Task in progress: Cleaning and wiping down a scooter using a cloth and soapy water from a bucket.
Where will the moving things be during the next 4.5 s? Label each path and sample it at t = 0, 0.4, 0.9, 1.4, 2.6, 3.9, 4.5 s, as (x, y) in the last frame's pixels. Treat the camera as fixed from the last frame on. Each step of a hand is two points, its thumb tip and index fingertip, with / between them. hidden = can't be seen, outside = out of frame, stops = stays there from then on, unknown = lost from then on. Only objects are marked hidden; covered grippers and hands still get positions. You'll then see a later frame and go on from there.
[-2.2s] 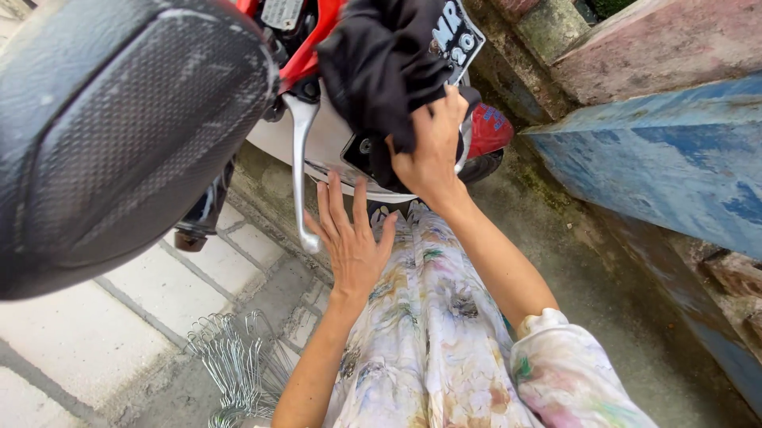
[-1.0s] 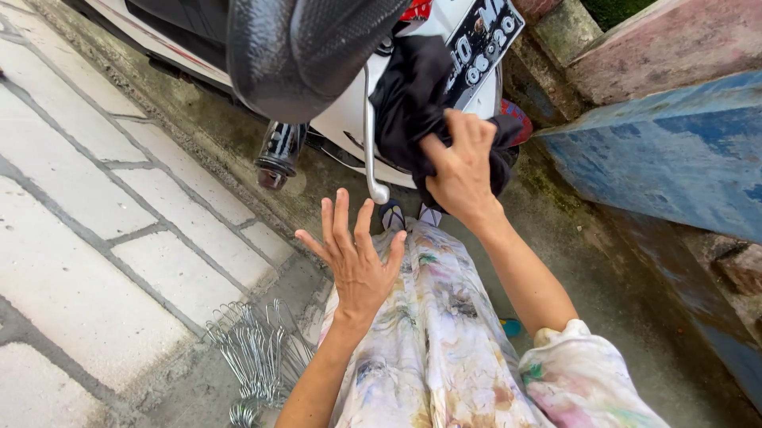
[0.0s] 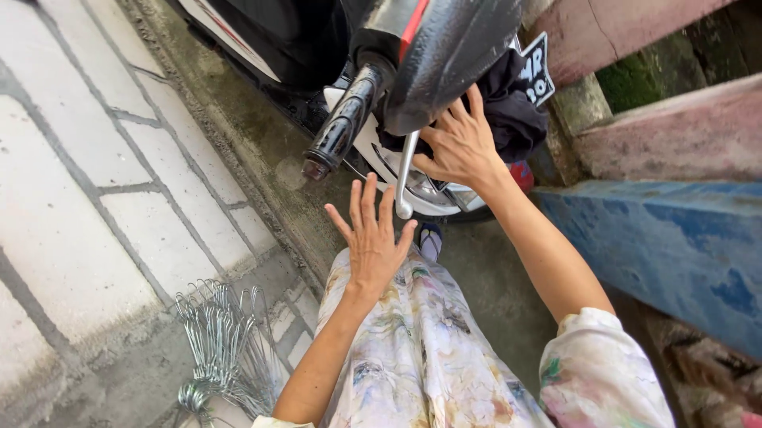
black cloth: (506, 109) (516, 102) (505, 103) (502, 87) (501, 90) (452, 155) (411, 211)
left hand: (414, 222)/(389, 185) (434, 224)/(410, 186) (442, 218)/(419, 183) (455, 214)/(437, 173) (453, 216)/(430, 178) (410, 256)/(379, 226) (386, 269)/(358, 242)
right hand: (414, 154)/(420, 126) (426, 126)/(433, 103) (464, 125)/(467, 103) (468, 114)/(495, 91) (477, 115)/(484, 88) (456, 184)/(471, 176) (404, 223)/(389, 205)

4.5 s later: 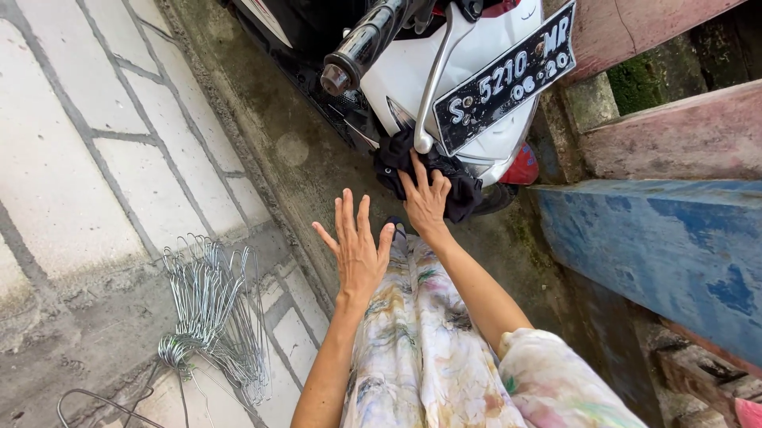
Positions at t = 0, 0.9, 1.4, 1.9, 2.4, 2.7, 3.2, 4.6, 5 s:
black cloth: (419, 175) (403, 140) (421, 165) (524, 169) (503, 156) (516, 148) (562, 75) (499, 88) (587, 43)
left hand: (390, 224)/(364, 194) (385, 224)/(360, 196) (393, 230)/(370, 201) (424, 227)/(403, 197) (463, 221)/(441, 192) (488, 210)/(465, 182) (503, 204)/(480, 177) (493, 181)/(465, 152) (508, 162)/(487, 128)
right hand: (410, 188)/(397, 166) (389, 163)/(405, 116) (415, 189)/(416, 150) (521, 178)/(535, 158) (479, 164)/(503, 143) (500, 169)/(504, 141) (535, 104)/(562, 71) (505, 120)/(491, 89) (574, 71)/(578, 25)

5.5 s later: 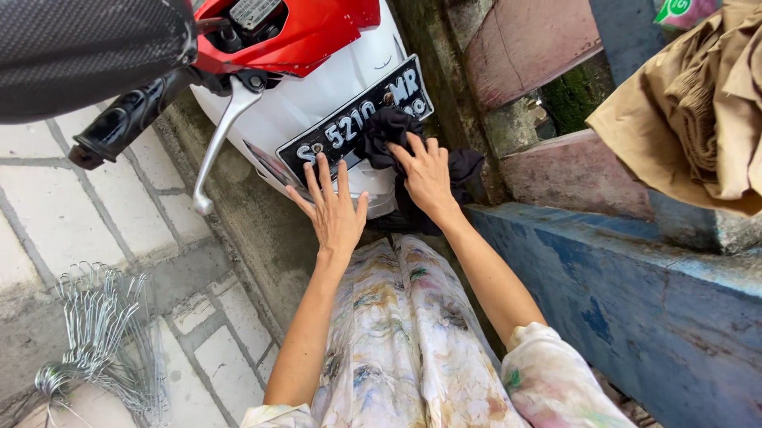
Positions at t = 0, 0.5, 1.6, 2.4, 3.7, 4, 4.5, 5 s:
black cloth: (411, 152) (435, 2) (418, 22) (412, 40) (435, 138) (441, 80) (432, 159) (463, 133)
left hand: (364, 193)/(341, 162) (369, 172)/(344, 137) (371, 169)/(345, 135) (373, 171)/(344, 136) (365, 177)/(341, 143) (365, 178)/(342, 143) (367, 184)/(346, 148) (360, 202)/(335, 171)
right hand: (412, 169)/(388, 143) (430, 32)/outside (382, 49)/(380, 24) (361, 89)/(363, 64) (415, 158)/(420, 116) (434, 99)/(445, 61) (433, 153)/(430, 125) (459, 143)/(465, 101)

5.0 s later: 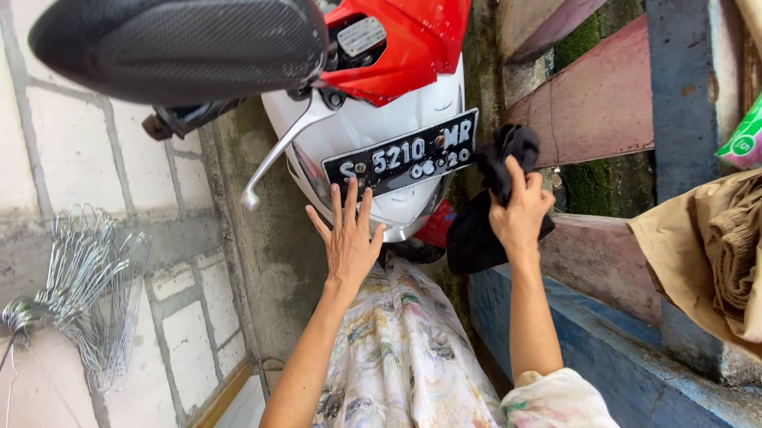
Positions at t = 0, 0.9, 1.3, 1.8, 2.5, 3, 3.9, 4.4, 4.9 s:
black cloth: (498, 190) (425, 146) (431, 141) (453, 147) (437, 169) (439, 211) (397, 221) (419, 215) (347, 255)
left hand: (381, 226)/(366, 190) (373, 221)/(358, 184) (379, 220)/(364, 183) (377, 223)/(362, 186) (371, 250)/(355, 216) (372, 268)/(355, 238) (349, 284)/(335, 252) (341, 292)/(328, 260) (319, 305)/(304, 272)
right hand: (490, 198)/(509, 162) (353, 168)/(369, 137) (360, 163)/(374, 134) (396, 118)/(420, 109) (402, 187)/(420, 165) (422, 214)/(433, 201) (379, 243)/(370, 219) (397, 220)/(411, 203) (340, 262)/(353, 254)

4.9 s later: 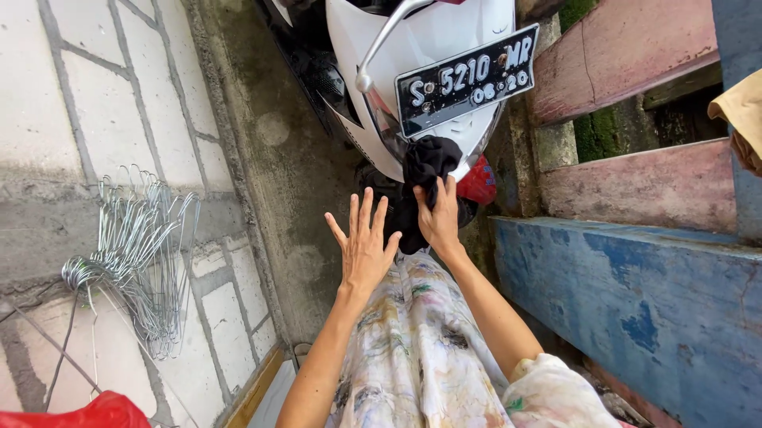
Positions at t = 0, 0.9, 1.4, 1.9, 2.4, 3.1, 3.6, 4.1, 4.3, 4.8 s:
black cloth: (423, 181) (390, 135) (344, 123) (309, 92) (267, 69) (236, 47) (228, 36) outside outside outside
left hand: (398, 233)/(383, 197) (348, 196)/(333, 155) (306, 153)/(310, 122) (274, 144)/(239, 89) (204, 82)/(207, 66) (227, 62)/(179, 51) (192, 36)/(179, 29) outside outside outside
right hand: (417, 187)/(428, 179) (411, 125)/(437, 97) (354, 135)/(379, 109) (315, 96)/(352, 67) (260, 88)/(275, 76) (268, 65)/(291, 45) (277, 71)/(289, 43) (197, 1)/outside (203, 7)/outside (201, 20)/outside

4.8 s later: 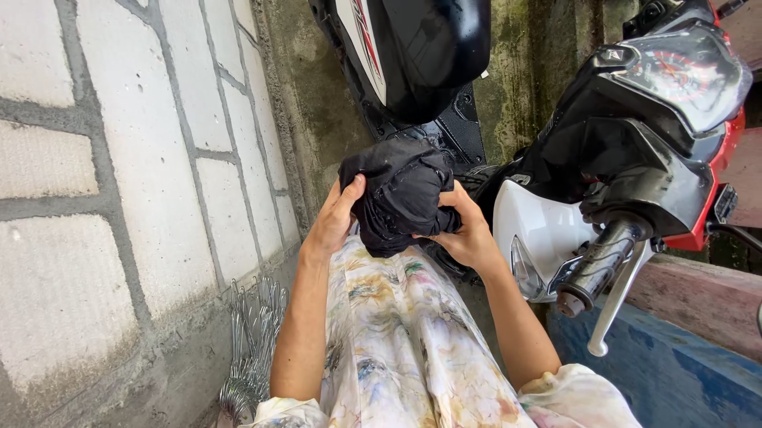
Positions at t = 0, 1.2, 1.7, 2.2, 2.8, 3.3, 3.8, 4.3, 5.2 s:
black cloth: (399, 193) (453, 166) (467, 106) (480, 91) (498, 81) outside (493, 22) (469, 132) (433, 161)
teal plastic bucket: hidden outside outside outside outside outside (424, 12) (413, 113) (400, 153)
left hand: (357, 179)/(370, 161) (425, 133)/(415, 120) (422, 26)/outside outside outside (376, 56)/(358, 13) outside (333, 98)/(324, 83) (347, 157)/(340, 156)
right hand: (413, 236)/(427, 204) (445, 204)/(480, 175) (447, 129)/(488, 118) (457, 107)/(506, 100) (488, 107)/(508, 100) (481, 7)/outside (481, 34)/(524, 25) (455, 146)/(495, 132) (424, 168)/(450, 157)

